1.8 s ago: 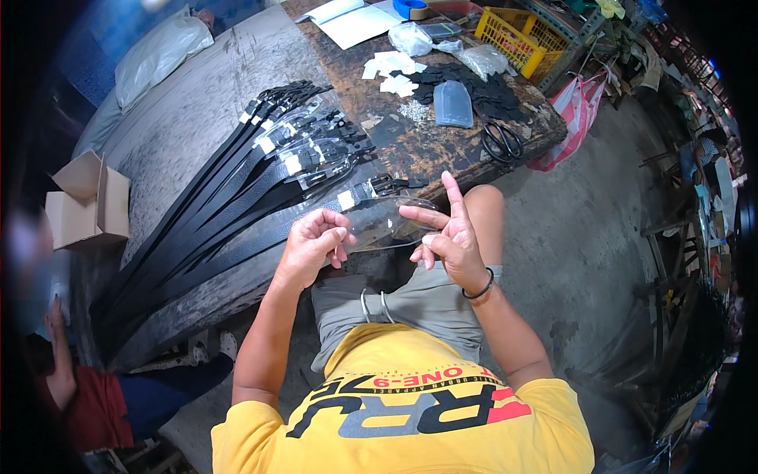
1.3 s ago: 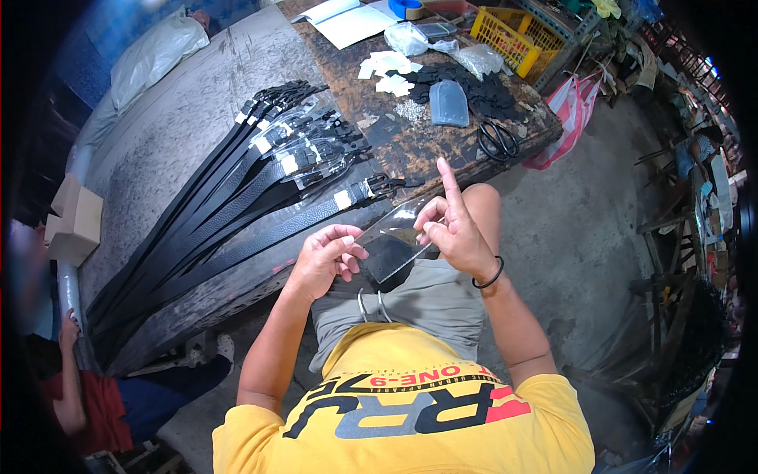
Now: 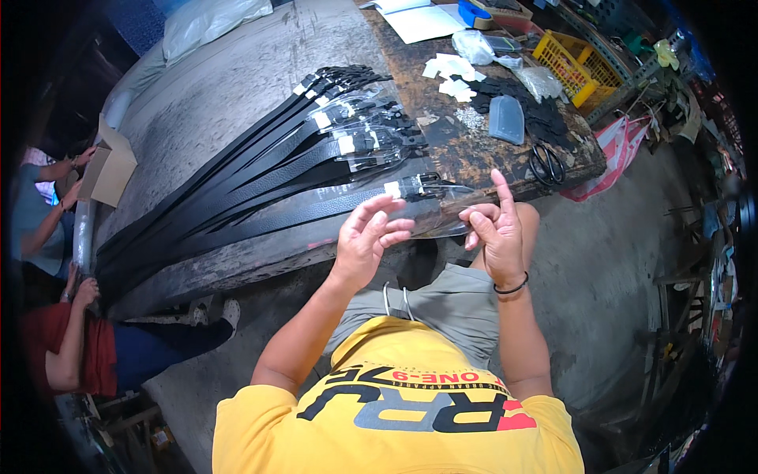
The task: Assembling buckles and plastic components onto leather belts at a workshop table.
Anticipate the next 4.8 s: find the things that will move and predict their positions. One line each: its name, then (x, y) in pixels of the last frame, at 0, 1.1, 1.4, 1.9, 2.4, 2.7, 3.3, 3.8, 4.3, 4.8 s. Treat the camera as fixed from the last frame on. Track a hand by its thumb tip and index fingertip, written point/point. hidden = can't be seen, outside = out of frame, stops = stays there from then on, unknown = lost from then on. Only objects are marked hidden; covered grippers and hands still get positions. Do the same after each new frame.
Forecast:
clear plastic buckle sleeve: (441, 213) (436, 225) (436, 228) (439, 226) (449, 225) (443, 221) (443, 216) (437, 207) (447, 211) (449, 188)
left hand: (385, 218)/(390, 200) (398, 231)/(400, 216) (403, 234)/(404, 226) (404, 236)/(406, 231) (418, 243)/(417, 234) (411, 239)/(415, 224) (419, 234)/(420, 227) (425, 215)/(425, 213) (440, 211)/(431, 208) (450, 199)/(436, 194)
right hand: (473, 213)/(492, 175) (469, 215)/(474, 181) (470, 214)/(473, 182) (471, 213)/(474, 182) (474, 213)/(479, 181) (472, 206)/(475, 178) (461, 198)/(460, 175) (458, 199)/(464, 169) (450, 216)/(441, 196) (450, 198)/(458, 191)

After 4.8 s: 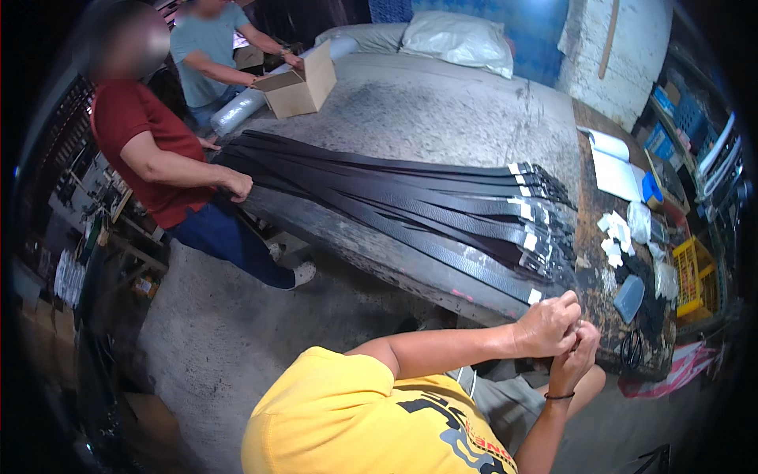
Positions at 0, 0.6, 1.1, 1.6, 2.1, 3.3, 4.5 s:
clear plastic buckle sleeve: (574, 323) (589, 305) hidden hidden hidden hidden (521, 156)
left hand: (573, 330)/(568, 320) (498, 230)/(493, 209) (349, 142)/(329, 134) (336, 127)/(318, 128) (355, 107)/(336, 108) (399, 105)/(394, 115) (533, 141)/(513, 141)
right hand: (570, 330)/(579, 328) (597, 322)/(599, 304) (626, 244)/(624, 228) (588, 202)/(594, 190) (567, 170)/(572, 159) (553, 190)/(549, 173) (555, 191)/(552, 160)

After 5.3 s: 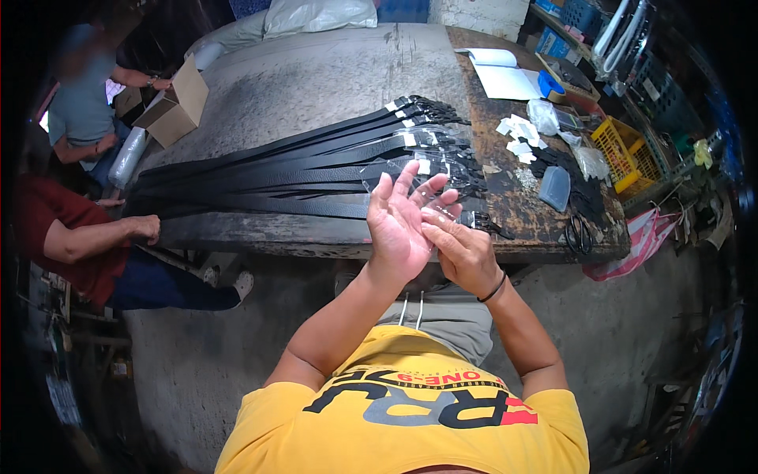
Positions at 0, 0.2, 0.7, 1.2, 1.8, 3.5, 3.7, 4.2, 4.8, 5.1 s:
clear plastic buckle sleeve: (400, 192) (412, 198) (408, 216) (406, 213) (416, 222) (401, 214) (430, 226) (482, 250) (520, 242) (518, 238)
black leather belt with buckle: (302, 206) (302, 206) (302, 206) (302, 206) (302, 206) (302, 206) (302, 206) (322, 216) stops
left hand: (383, 175)/(417, 165) (381, 192)/(433, 184) (381, 198)/(420, 188) (383, 193)/(407, 181) (415, 209)/(434, 203) (401, 223)/(417, 213) (434, 279)/(443, 274) (460, 240)/(456, 208) (462, 227)/(463, 195) (459, 233)/(464, 200)
right hand: (442, 241)/(427, 226) (443, 268)/(427, 243) (424, 276)/(414, 239) (420, 275)/(413, 231) (404, 296)/(420, 223) (457, 268)/(459, 234) (444, 273)/(421, 252) (509, 265)/(511, 236) (544, 263)/(549, 236) (544, 261)/(549, 231)

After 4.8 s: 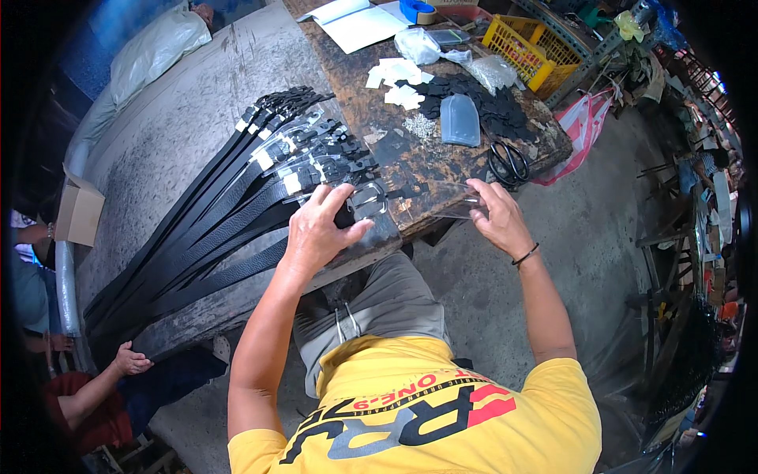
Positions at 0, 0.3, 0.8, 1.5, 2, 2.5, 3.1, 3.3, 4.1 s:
clear plastic buckle sleeve: (441, 201) (435, 201) (385, 220) (356, 223) (368, 218) (369, 211) (363, 220) (364, 224) hidden
black leather belt with buckle: (243, 269) (239, 270) (221, 277) (210, 283) (212, 280) (209, 280) (208, 288) (209, 291) (218, 289)
left hand: (364, 225)/(348, 190) (362, 235)/(350, 197) (354, 249)/(354, 203) (341, 243)/(332, 223) (332, 241)/(330, 224) (330, 233)/(324, 233) (323, 240)/(313, 241) (325, 240)/(315, 243) (335, 253)/(328, 239)
right hand: (478, 213)/(472, 181) (476, 213)/(469, 179) (430, 219)/(409, 184) (400, 226)/(372, 184) (412, 184)/(409, 193) (420, 169)/(420, 184) (422, 171)/(421, 186) (423, 174)/(420, 189) (351, 267)/(302, 237)

